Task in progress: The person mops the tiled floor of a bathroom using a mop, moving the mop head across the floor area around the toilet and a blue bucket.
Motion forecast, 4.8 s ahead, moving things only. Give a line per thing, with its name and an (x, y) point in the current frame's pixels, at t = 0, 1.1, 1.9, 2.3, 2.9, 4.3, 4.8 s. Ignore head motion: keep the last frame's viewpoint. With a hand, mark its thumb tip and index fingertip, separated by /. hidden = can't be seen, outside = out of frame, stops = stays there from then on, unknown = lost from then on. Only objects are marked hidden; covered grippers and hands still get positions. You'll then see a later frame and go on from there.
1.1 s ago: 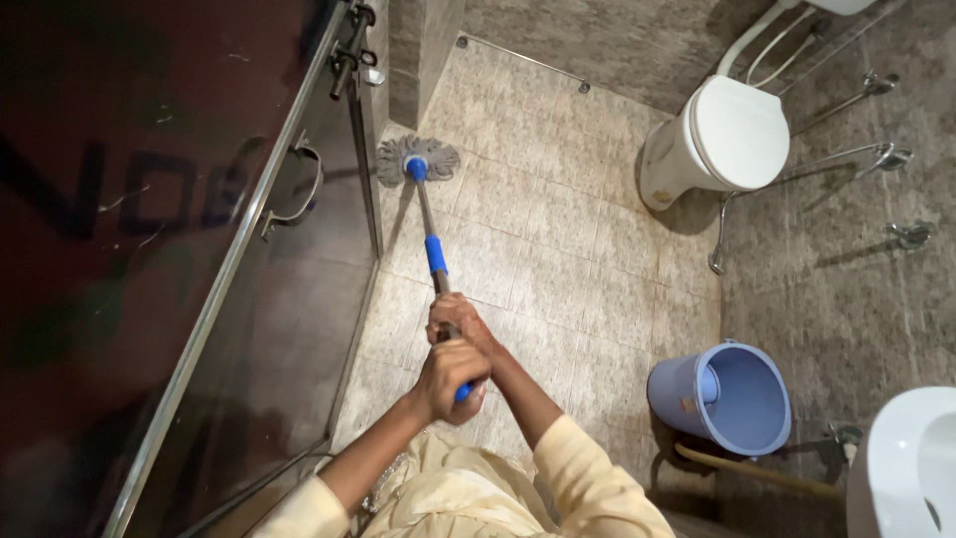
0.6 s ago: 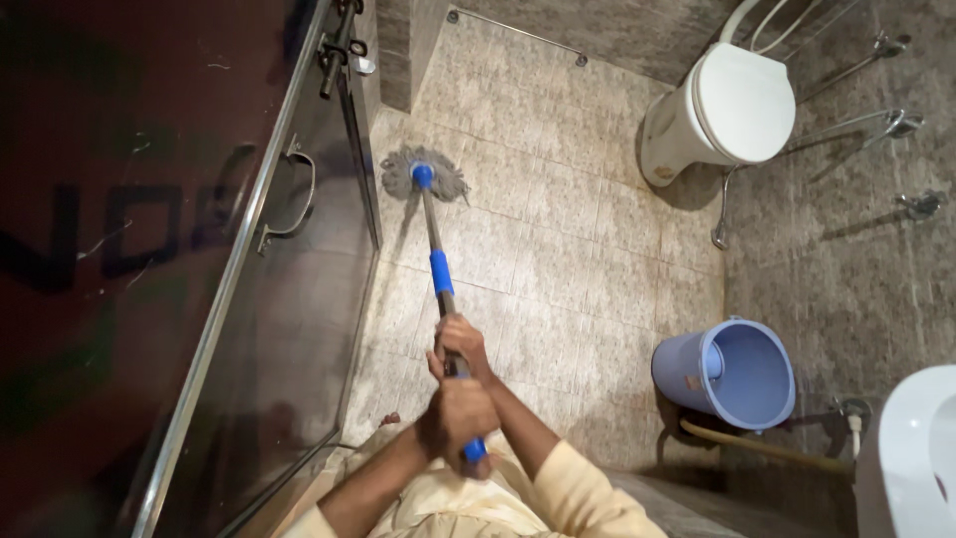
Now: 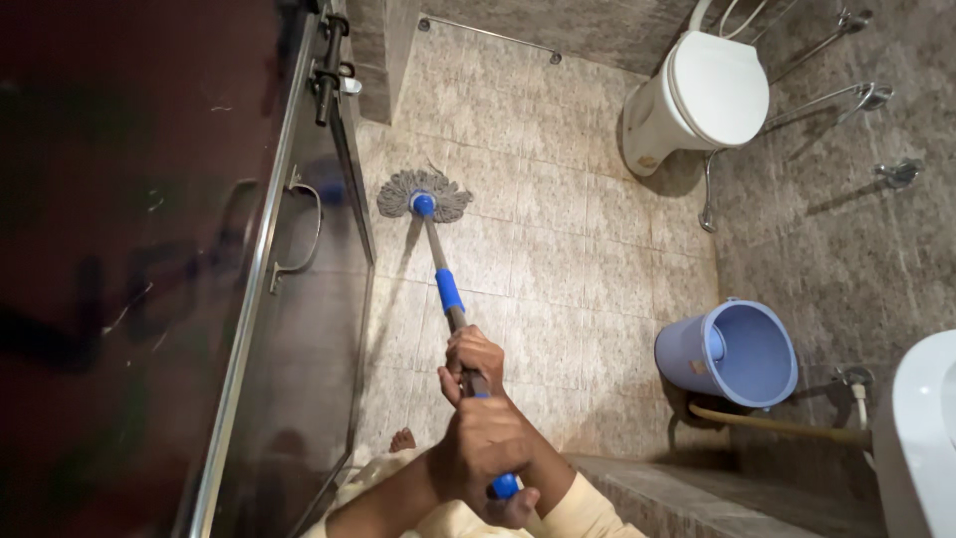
mop with blue and metal handle and grey head: (448, 291) (509, 299) (546, 297) (578, 339) (595, 309) (602, 283) (630, 329)
left hand: (527, 481)/(509, 461) (571, 464)/(565, 442) (591, 455)/(591, 433) (642, 507)/(636, 490) (638, 466)/(630, 462) (638, 417)/(618, 423) (645, 491)/(637, 485)
right hand: (439, 360)/(457, 368) (505, 391)/(514, 388) (525, 379)/(537, 378) (553, 415)/(573, 416) (566, 374)/(575, 382) (561, 344)/(574, 346) (597, 386)/(610, 396)

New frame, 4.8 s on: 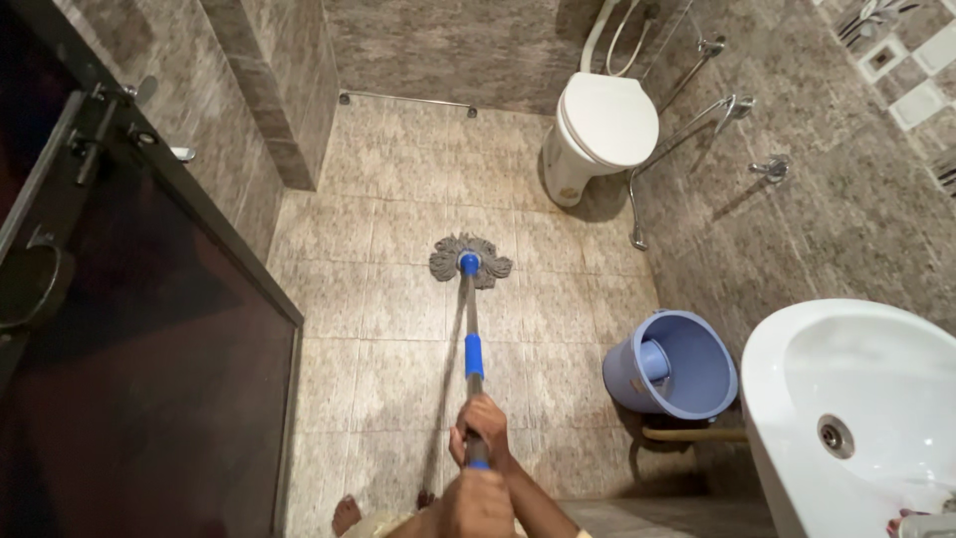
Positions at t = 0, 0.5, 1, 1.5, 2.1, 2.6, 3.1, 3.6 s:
mop with blue and metal handle and grey head: (474, 356) (471, 349) (456, 323) (450, 380) (475, 348) (497, 325) (559, 227) (590, 202)
left hand: (493, 528)/(484, 523) (482, 515)/(456, 511) (429, 454)/(422, 449) outside (410, 503)/(404, 489) (454, 493)/(453, 475) (532, 318)/(529, 307) (560, 284)/(563, 268)
right hand: (453, 421)/(467, 430) (442, 413)/(454, 419) (422, 384)/(431, 384) (407, 441)/(414, 453) (430, 407)/(434, 411) (453, 384)/(459, 394) (519, 283)/(526, 282) (545, 255)/(554, 256)

